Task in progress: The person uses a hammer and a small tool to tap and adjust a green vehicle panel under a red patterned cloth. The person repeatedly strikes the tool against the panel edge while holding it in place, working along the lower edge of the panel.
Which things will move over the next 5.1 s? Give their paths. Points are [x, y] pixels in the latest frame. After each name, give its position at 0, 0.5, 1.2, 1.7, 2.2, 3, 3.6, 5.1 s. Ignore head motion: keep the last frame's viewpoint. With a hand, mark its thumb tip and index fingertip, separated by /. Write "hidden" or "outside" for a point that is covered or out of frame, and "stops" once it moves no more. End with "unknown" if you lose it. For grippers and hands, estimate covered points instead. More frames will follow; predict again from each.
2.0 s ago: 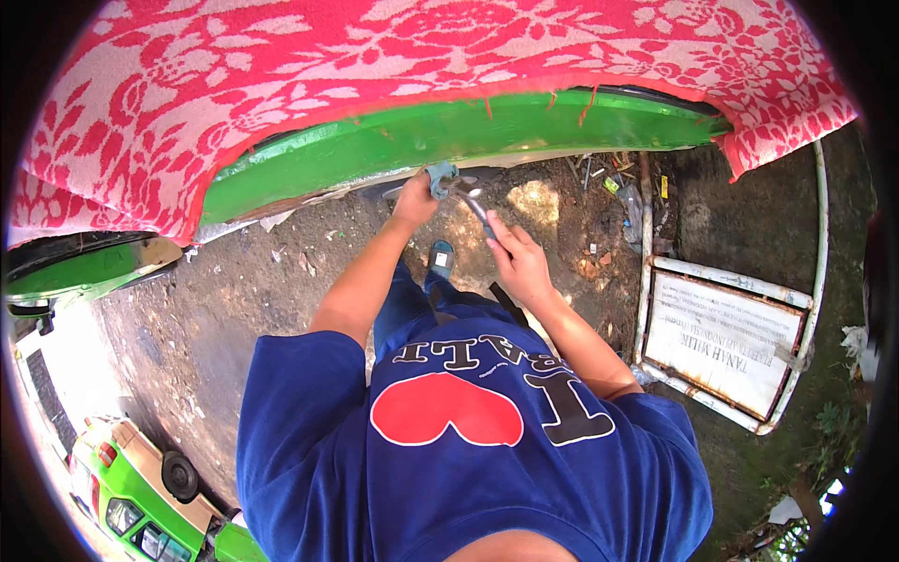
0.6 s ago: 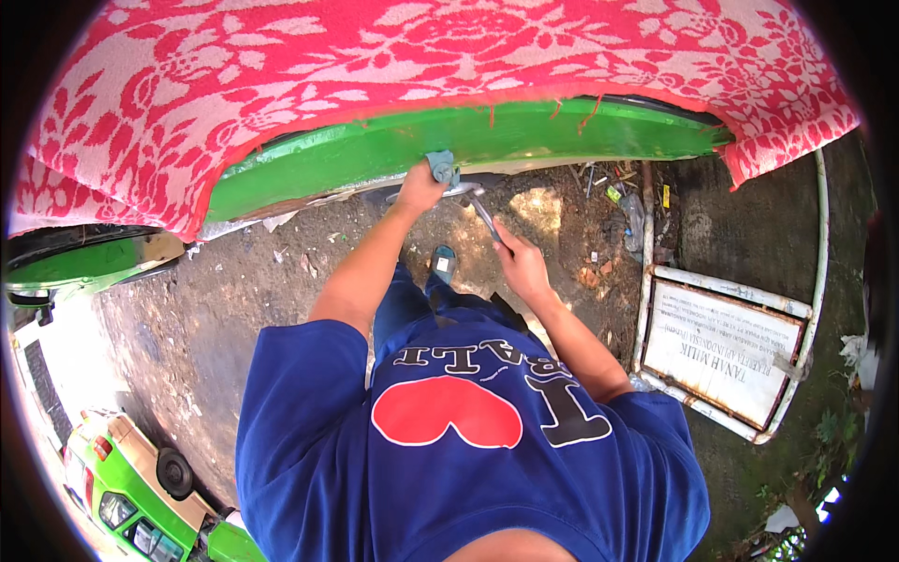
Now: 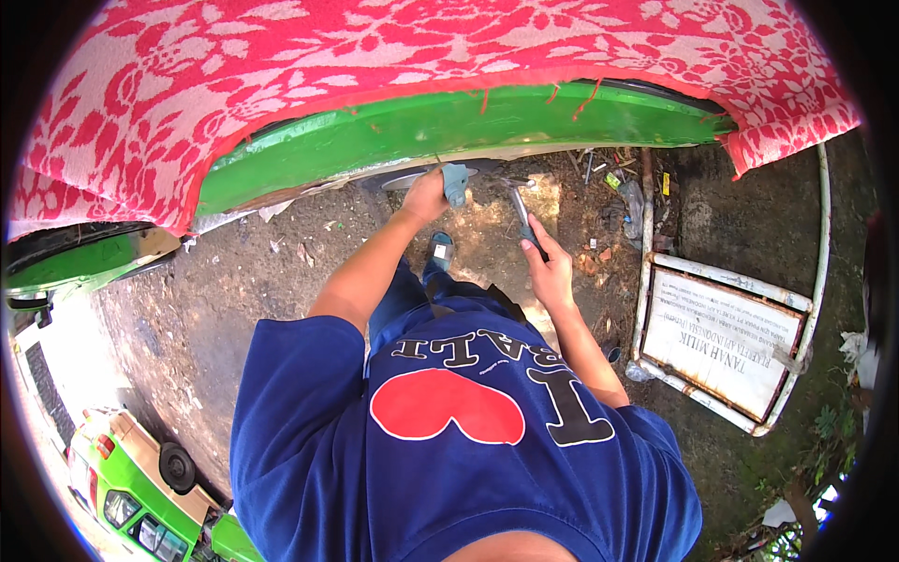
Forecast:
claw hammer with black grip: [524, 218] [523, 213] [524, 214] [525, 215] [481, 192] [525, 210] [511, 206] [483, 196]
left hand: [455, 193]/[461, 172] [452, 188]/[456, 169] [455, 196]/[460, 176] [455, 190]/[462, 171] [455, 175]/[456, 159] [444, 198]/[453, 180] [448, 177]/[452, 160] [447, 180]/[451, 162]

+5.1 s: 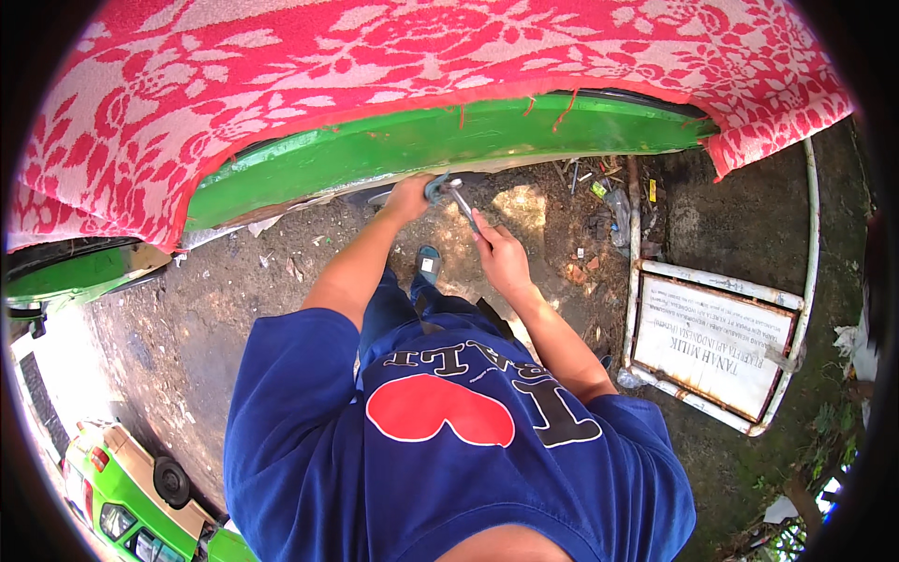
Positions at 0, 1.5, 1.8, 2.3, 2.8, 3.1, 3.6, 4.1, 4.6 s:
claw hammer with black grip: [465, 211] [527, 248] [541, 231] [528, 220] [467, 209] [516, 218] [514, 229] [520, 226] [477, 228]
small blue-grey metal tool: [435, 188] [444, 219] [447, 205] [442, 194] [445, 176] [444, 191] [450, 209] [449, 203] [448, 180]
left hand: [431, 195]/[435, 177] [435, 228]/[446, 207] [440, 213]/[450, 192] [439, 202]/[449, 181] [449, 183]/[455, 168] [441, 193]/[448, 178] [443, 217]/[452, 197] [440, 211]/[452, 190] [450, 189]/[454, 177]
right hand: [481, 240]/[479, 213] [522, 280]/[534, 253] [539, 262]/[548, 234] [529, 248]/[536, 221] [481, 236]/[479, 209] [515, 250]/[523, 222] [517, 257]/[521, 231] [524, 253]/[530, 227] [486, 256]/[488, 230]

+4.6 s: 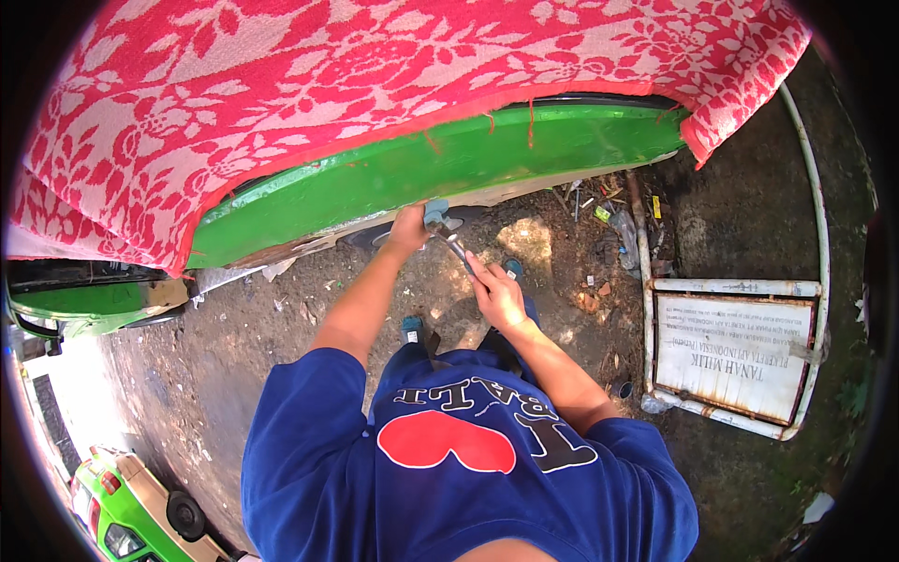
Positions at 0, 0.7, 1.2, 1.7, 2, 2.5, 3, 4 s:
claw hammer with black grip: [461, 253] [497, 259] [499, 271] [492, 278] [500, 281] [498, 277] [490, 256] [483, 276]
small blue-grey metal tool: [435, 212] [424, 190] [393, 225] [420, 241] [428, 237] [425, 232] [428, 209] [423, 239]
left hand: [438, 221]/[440, 209] [427, 199]/[427, 192] [406, 232]/[410, 223] [423, 242]/[428, 227] [426, 241]/[434, 224] [426, 240]/[434, 222] [436, 214]/[435, 203] [424, 242]/[430, 226]
right hand: [473, 280]/[471, 253] [488, 285]/[503, 261] [493, 296]/[504, 275] [490, 303]/[499, 283] [495, 306]/[504, 287] [495, 304]/[505, 284] [489, 283]/[498, 258] [485, 302]/[491, 278]

